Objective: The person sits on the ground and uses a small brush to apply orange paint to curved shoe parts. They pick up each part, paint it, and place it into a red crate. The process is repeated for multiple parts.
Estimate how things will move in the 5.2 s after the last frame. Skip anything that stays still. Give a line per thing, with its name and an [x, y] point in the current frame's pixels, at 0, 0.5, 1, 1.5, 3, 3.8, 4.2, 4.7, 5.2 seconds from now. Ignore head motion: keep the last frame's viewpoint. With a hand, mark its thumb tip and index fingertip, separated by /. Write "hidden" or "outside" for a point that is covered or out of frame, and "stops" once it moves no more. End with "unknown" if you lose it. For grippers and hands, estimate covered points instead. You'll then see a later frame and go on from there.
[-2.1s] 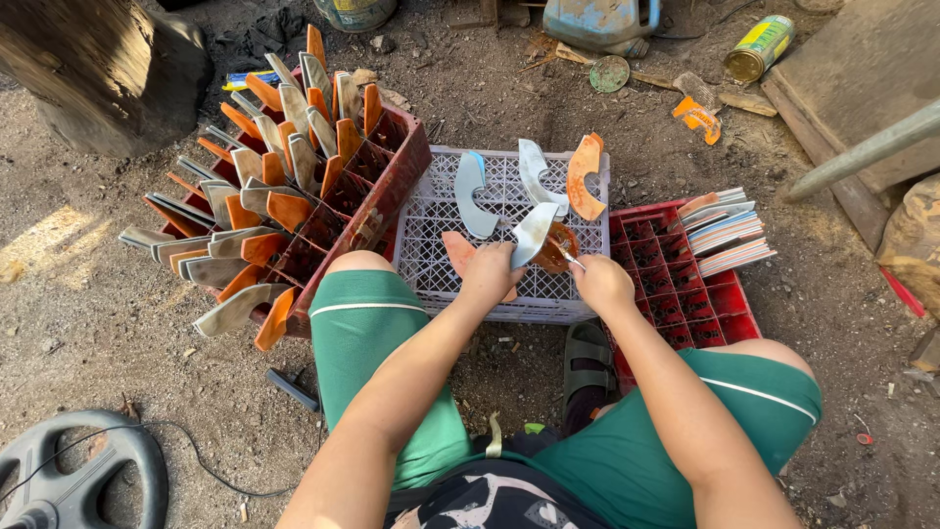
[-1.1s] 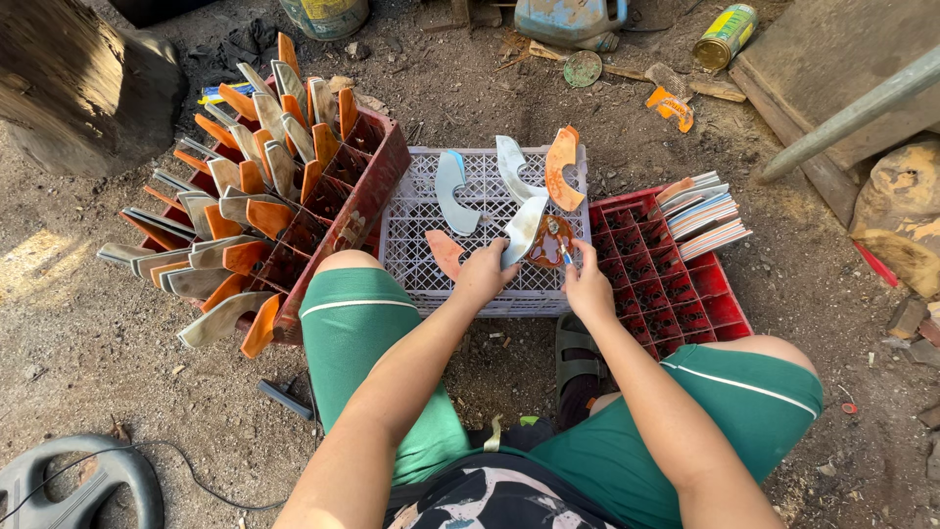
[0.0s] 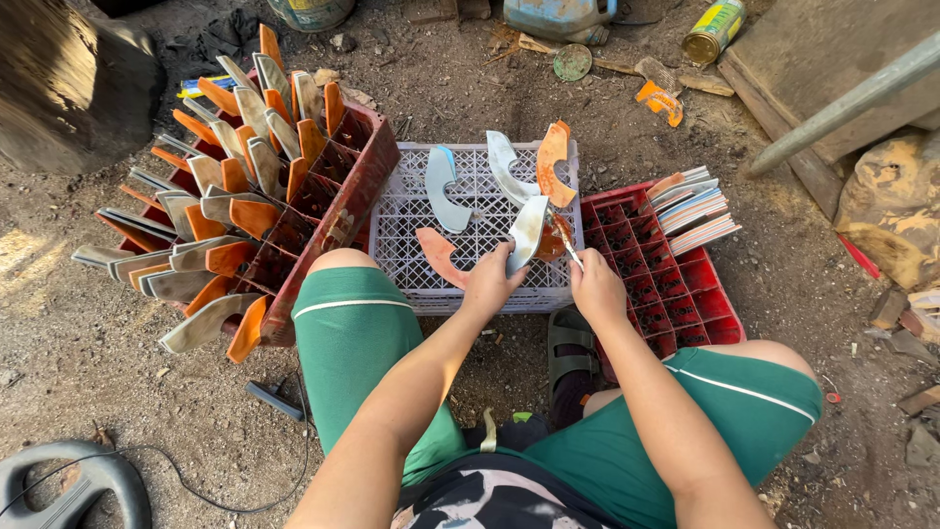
white curved shoe part: [526, 234] [506, 210] [530, 224] [528, 221] [526, 214] [520, 211] [527, 218] [514, 205] [497, 226]
small paint-stained brush: [568, 247] [615, 227] [573, 236] [562, 241] [582, 235] [557, 241] [578, 228] [571, 242] [565, 243]
left hand: [527, 270]/[511, 245] [501, 248]/[491, 227] [508, 258]/[508, 236] [506, 252]/[508, 231] [505, 255]/[502, 219] [501, 248]/[493, 229] [507, 251]/[503, 231] [512, 236]/[500, 224] [486, 222]/[503, 229]
right hand: [573, 264]/[582, 260] [620, 253]/[623, 242] [572, 257]/[573, 244] [573, 260]/[567, 251] [587, 250]/[588, 233] [564, 267]/[561, 253] [585, 253]/[581, 241] [584, 259]/[581, 246] [577, 261]/[575, 252]

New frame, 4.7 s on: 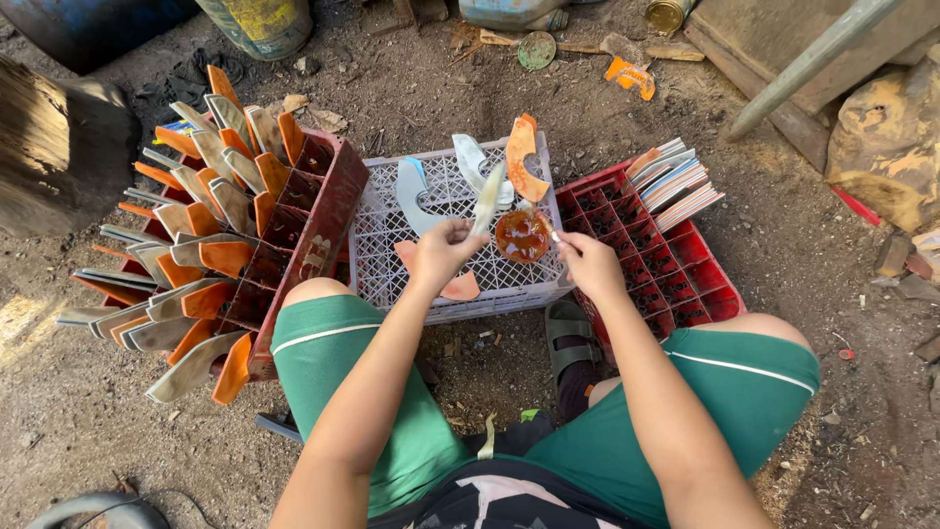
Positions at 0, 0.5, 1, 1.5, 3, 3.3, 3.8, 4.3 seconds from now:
white curved shoe part: [486, 203] [472, 227] [494, 225] stops
small paint-stained brush: [551, 232] [544, 234] [546, 219] [520, 235] [557, 234] [543, 227] [528, 233] [546, 219]
left hand: [487, 235]/[476, 224] [459, 224]/[479, 229] [479, 219]/[502, 232] [475, 215]/[499, 228] [471, 215]/[496, 230] [474, 215]/[501, 232] [464, 212]/[493, 232] [472, 211]/[501, 232]
right hand: [565, 247]/[561, 235] [557, 251]/[556, 241] [552, 238]/[553, 229] [544, 245]/[540, 235] [577, 248]/[568, 245] [559, 248]/[553, 233] [544, 248]/[544, 241] [563, 235]/[560, 224]

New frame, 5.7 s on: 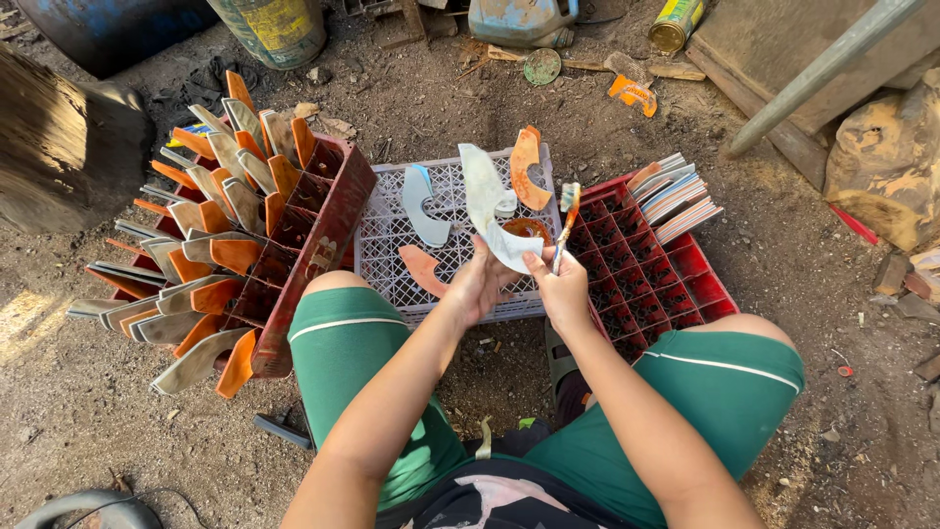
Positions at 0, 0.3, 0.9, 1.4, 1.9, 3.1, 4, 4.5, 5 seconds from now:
white curved shoe part: [485, 217] [499, 218] [542, 282] [535, 282] [495, 235] [518, 237] stops
small paint-stained brush: [566, 231] [575, 223] [576, 232] [566, 230] [546, 250] [529, 260] [548, 251] [557, 238] [575, 237]
left hand: [475, 237]/[514, 247] [411, 219]/[414, 223] [485, 299]/[516, 265] [485, 305]/[501, 277] [468, 274]/[465, 259] [479, 261]/[488, 248] stops
right hand: [527, 254]/[527, 257] [545, 249]/[548, 254] [566, 261]/[567, 265] [564, 249]/[562, 261] [566, 263]/[557, 256] [553, 272]/[551, 265] [564, 264]/[563, 256] [564, 257]/[563, 248] [583, 252]/[586, 244]

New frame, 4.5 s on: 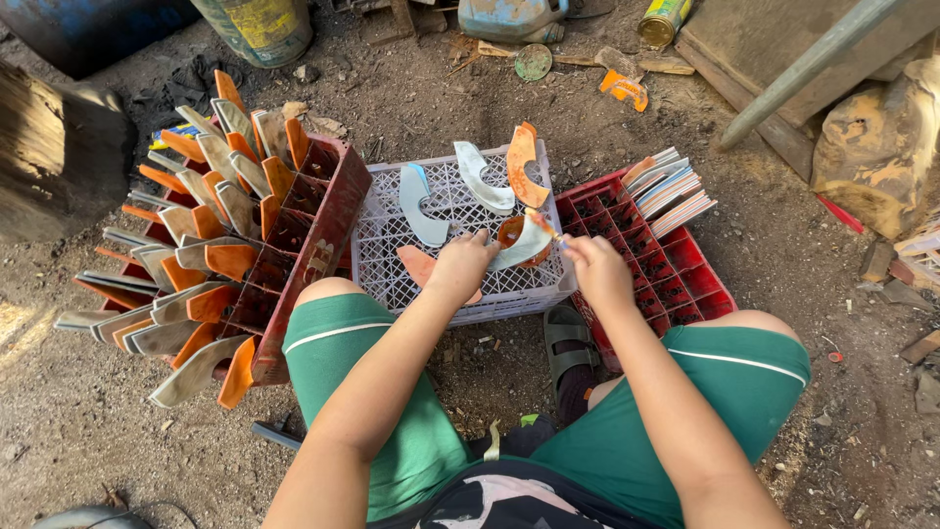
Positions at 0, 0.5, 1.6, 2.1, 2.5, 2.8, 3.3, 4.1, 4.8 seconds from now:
white curved shoe part: [526, 245] [521, 242] [511, 230] [523, 250] [477, 231] [466, 236] [476, 238] [493, 243] [498, 249]
small paint-stained brush: [557, 237] [575, 235] [541, 247] [568, 239] [545, 243] [552, 243] [588, 226] [560, 232] [538, 246]
left hand: [475, 262]/[493, 245] [474, 262]/[491, 241] [470, 258]/[479, 240] [477, 261]/[494, 242] [481, 238]/[490, 232] [462, 244]/[483, 238] [470, 247]/[495, 239] [480, 248]/[508, 247] [488, 250]/[512, 252]
right hand: [565, 255]/[563, 246] [583, 250]/[585, 241] [550, 261]/[547, 252] [576, 249]/[579, 238] [558, 253]/[560, 251] [565, 252]/[565, 245] [596, 244]/[599, 226] [572, 251]/[563, 241] [561, 255]/[556, 241]

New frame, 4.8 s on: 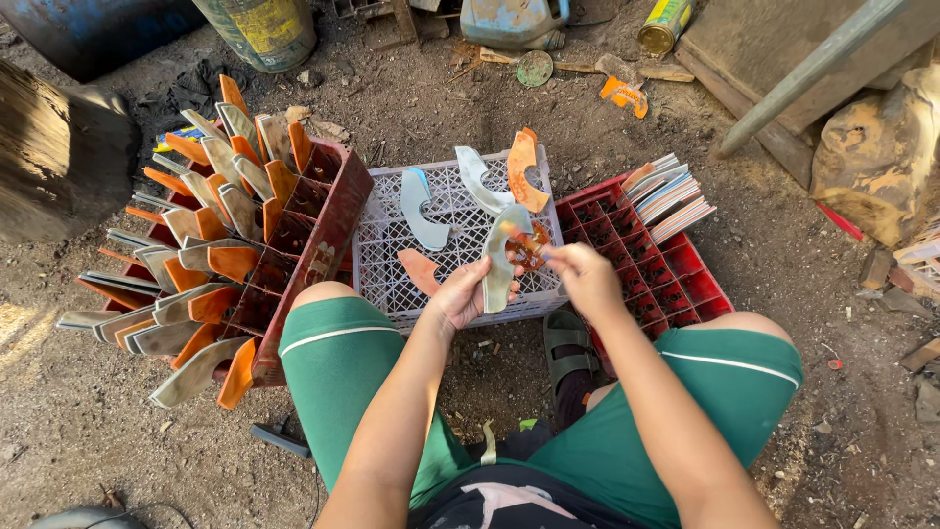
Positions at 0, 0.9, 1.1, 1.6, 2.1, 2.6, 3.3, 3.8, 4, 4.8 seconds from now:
white curved shoe part: [496, 253] [500, 253] [504, 253] [497, 256] [492, 252] [484, 246] [484, 255] [475, 254] [477, 258] [488, 265]
small paint-stained brush: [536, 250] [551, 239] [535, 260] [535, 251] [532, 244] [549, 249] [539, 248] [561, 242] [561, 246] [525, 262]
left hand: [485, 254]/[510, 256] [490, 262]/[515, 262] [489, 264]/[517, 260] [483, 257]/[512, 260] [482, 256]/[506, 256] [473, 256]/[499, 254] [469, 260]/[499, 258] [456, 262]/[491, 260] [457, 261]/[492, 260] [469, 270]/[502, 270]
right hand: [558, 259]/[554, 245] [560, 250]/[559, 239] [551, 260]/[550, 250] [558, 261]/[548, 249] [557, 258]/[549, 249] [562, 256]/[559, 244] [557, 259]/[566, 235] [572, 255]/[573, 249] [576, 250]/[577, 244] [558, 265]/[554, 260]

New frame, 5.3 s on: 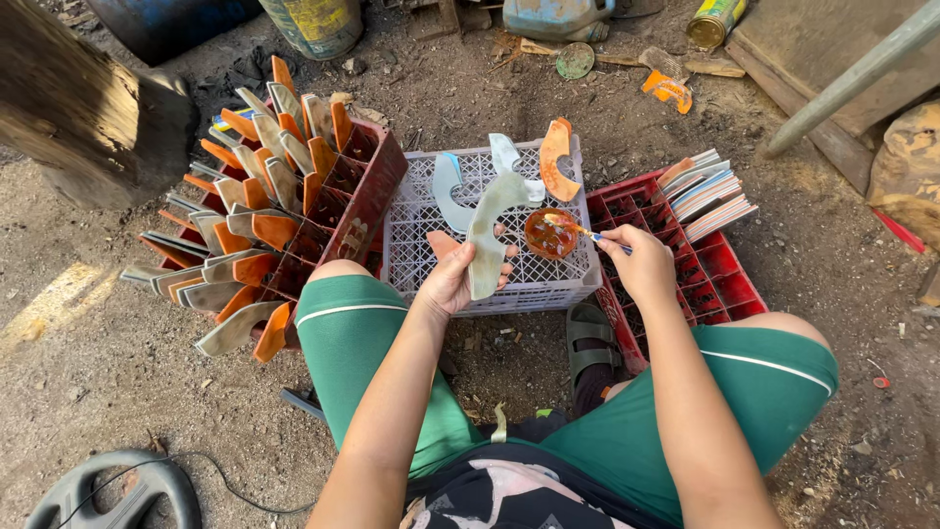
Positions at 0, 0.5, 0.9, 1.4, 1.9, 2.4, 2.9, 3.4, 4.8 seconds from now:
white curved shoe part: [483, 231] [469, 227] [468, 234] [458, 229] [310, 215] [268, 194] [326, 94] [342, 107] [342, 97]
small paint-stained brush: [586, 232] [578, 227] [567, 234] [566, 238] [543, 232] [543, 232] [543, 232] [543, 232] hidden
left hand: [470, 242]/[501, 229] [460, 250]/[489, 231] [452, 253]/[488, 236] [460, 249]/[463, 219] [299, 259]/[253, 173] [242, 203]/[245, 154] [307, 127]/[331, 116] [330, 133]/[360, 119] [346, 142]/[342, 132]
right hand: [600, 242]/[605, 235] [596, 239]/[599, 241] [577, 237]/[600, 251] [563, 250]/[589, 218] [542, 224]/[566, 190] [336, 150]/[333, 129] [356, 40]/[356, 40] [335, 86]/[337, 72] [338, 83]/[344, 80]

